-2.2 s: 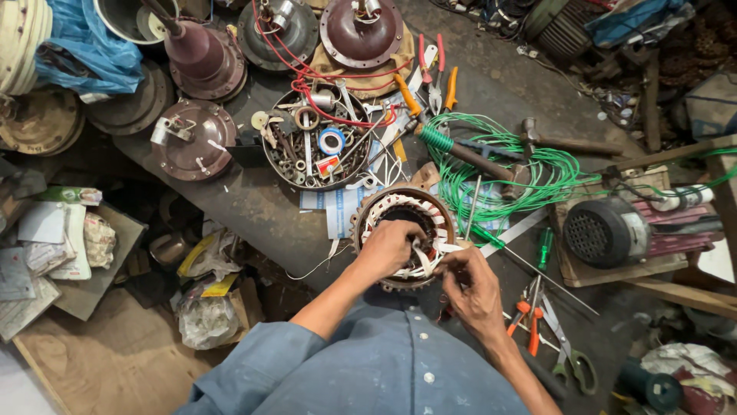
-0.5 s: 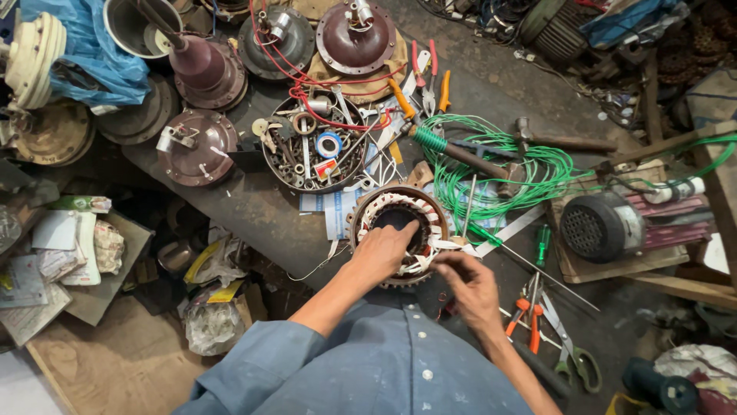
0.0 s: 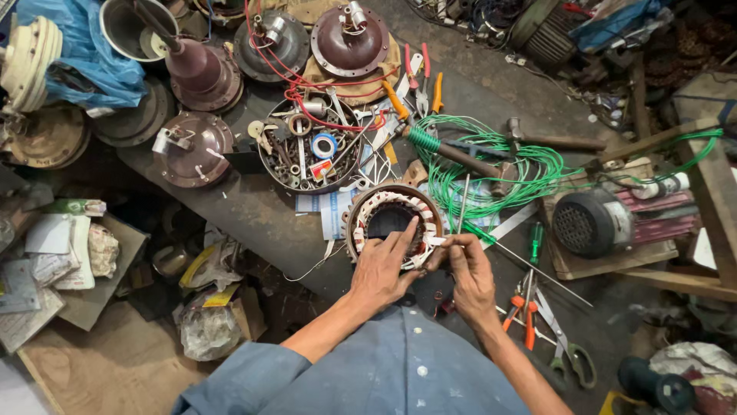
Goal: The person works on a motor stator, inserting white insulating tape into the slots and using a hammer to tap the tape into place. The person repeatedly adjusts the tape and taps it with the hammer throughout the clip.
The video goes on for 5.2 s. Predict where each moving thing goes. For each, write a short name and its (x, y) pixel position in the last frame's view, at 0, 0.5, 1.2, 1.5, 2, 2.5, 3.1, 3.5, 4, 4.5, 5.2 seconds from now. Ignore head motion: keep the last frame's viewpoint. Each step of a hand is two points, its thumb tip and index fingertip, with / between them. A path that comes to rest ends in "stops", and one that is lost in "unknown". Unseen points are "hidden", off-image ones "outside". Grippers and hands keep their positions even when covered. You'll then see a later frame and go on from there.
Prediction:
small mallet with red faces: hidden hidden hidden hidden hidden hidden (488, 317) (497, 317) (471, 296) (463, 275) (464, 296)
left hand: (419, 276)/(414, 218) (415, 274)/(416, 228) (412, 275)/(398, 226) (412, 277)/(398, 226) (426, 286)/(426, 245) (431, 281)/(433, 250) (419, 283)/(420, 256) (413, 282)/(397, 235) (413, 282)/(395, 234) (415, 283)/(392, 232) (413, 282)/(390, 230)
right hand: (453, 248)/(444, 246) (423, 279)/(438, 268) (428, 278)/(435, 287) (432, 279)/(432, 289) (434, 275)/(435, 291) (439, 267)/(437, 284) (486, 322)/(491, 291) (497, 321)/(495, 301) (470, 305)/(456, 272) (462, 285)/(440, 250) (468, 312)/(452, 282)

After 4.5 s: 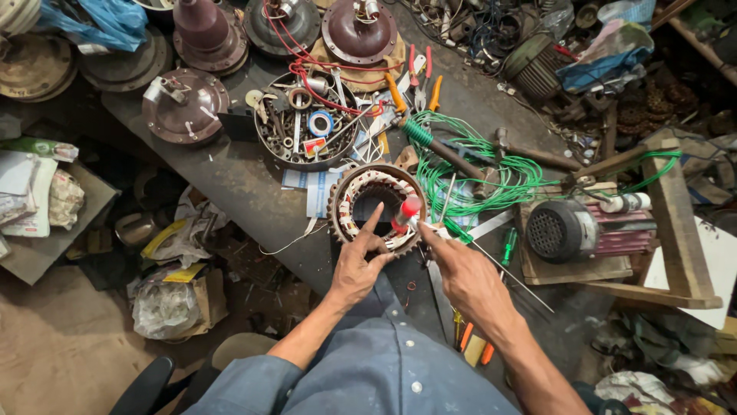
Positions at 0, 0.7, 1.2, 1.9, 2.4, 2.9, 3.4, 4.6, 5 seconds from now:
small mallet with red faces: (439, 249) (434, 277) (437, 263) (441, 185) (422, 172) (413, 179) (417, 189) (434, 264) (436, 266)
right hand: (437, 260)/(421, 222) (437, 299)/(426, 266) (438, 280)/(426, 245) (435, 215)/(416, 180) (438, 229)/(404, 195) (438, 231)/(404, 209) (441, 244)/(406, 213) (431, 290)/(416, 257) (432, 287)/(421, 264)

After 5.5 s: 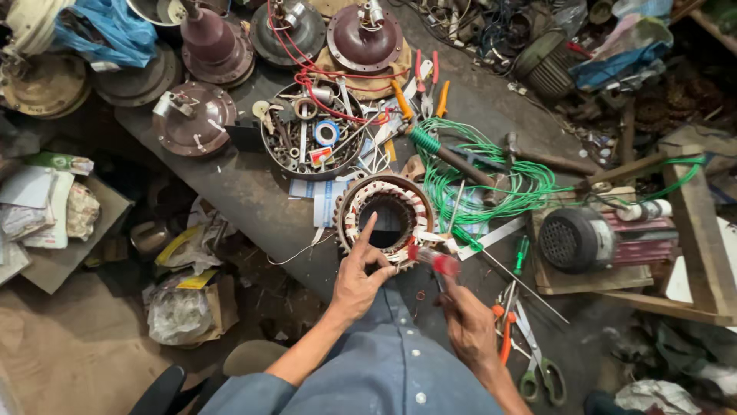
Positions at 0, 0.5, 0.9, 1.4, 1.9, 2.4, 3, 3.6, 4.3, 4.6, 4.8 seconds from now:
small mallet with red faces: (449, 293) (441, 273) (437, 251) (488, 283) (459, 325) stops
white insulating tape strip: (431, 236) (431, 236) (431, 236) (431, 236) (431, 236) (431, 236) (431, 236) (418, 255) hidden hidden hidden
left hand: (393, 271)/(370, 213) (392, 271)/(370, 214) (393, 271)/(371, 213) (405, 262)/(413, 229) (412, 258)/(459, 223) (404, 260)/(413, 200) (380, 284)/(398, 244) (356, 283)/(384, 245) (392, 266)/(367, 251) (386, 268)/(365, 254) (386, 267)/(365, 251)
right hand: (446, 302)/(444, 269) (447, 294)/(425, 247) (431, 266)/(404, 231) (477, 288)/(487, 251) (407, 263)/(406, 252) (414, 257)/(405, 253) (411, 262)/(404, 259) (409, 272)/(406, 266) (394, 246)/(401, 239) (393, 247)/(396, 239) (391, 247)/(394, 240)

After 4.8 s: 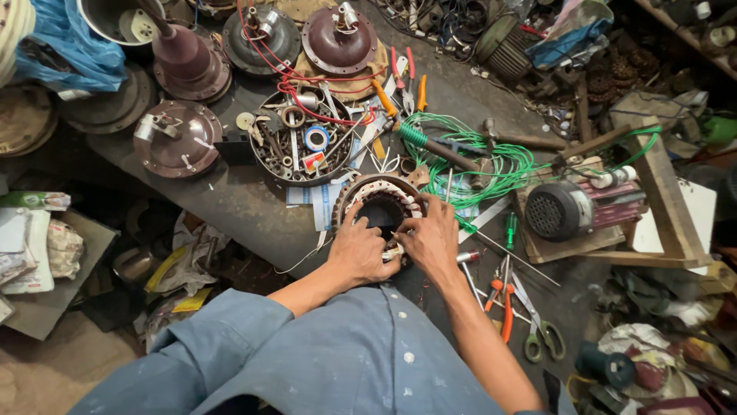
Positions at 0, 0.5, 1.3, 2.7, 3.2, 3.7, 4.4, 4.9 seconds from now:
left hand: (397, 258)/(373, 246) (394, 259)/(374, 247) (392, 277)/(398, 246) (387, 264)/(398, 245) stops
right hand: (398, 239)/(399, 232) (400, 237)/(402, 229) (439, 228)/(437, 220) (463, 244)/(464, 239) (447, 263)/(447, 257) (442, 257)/(447, 251) (438, 261)/(444, 253) (448, 269)/(456, 262)

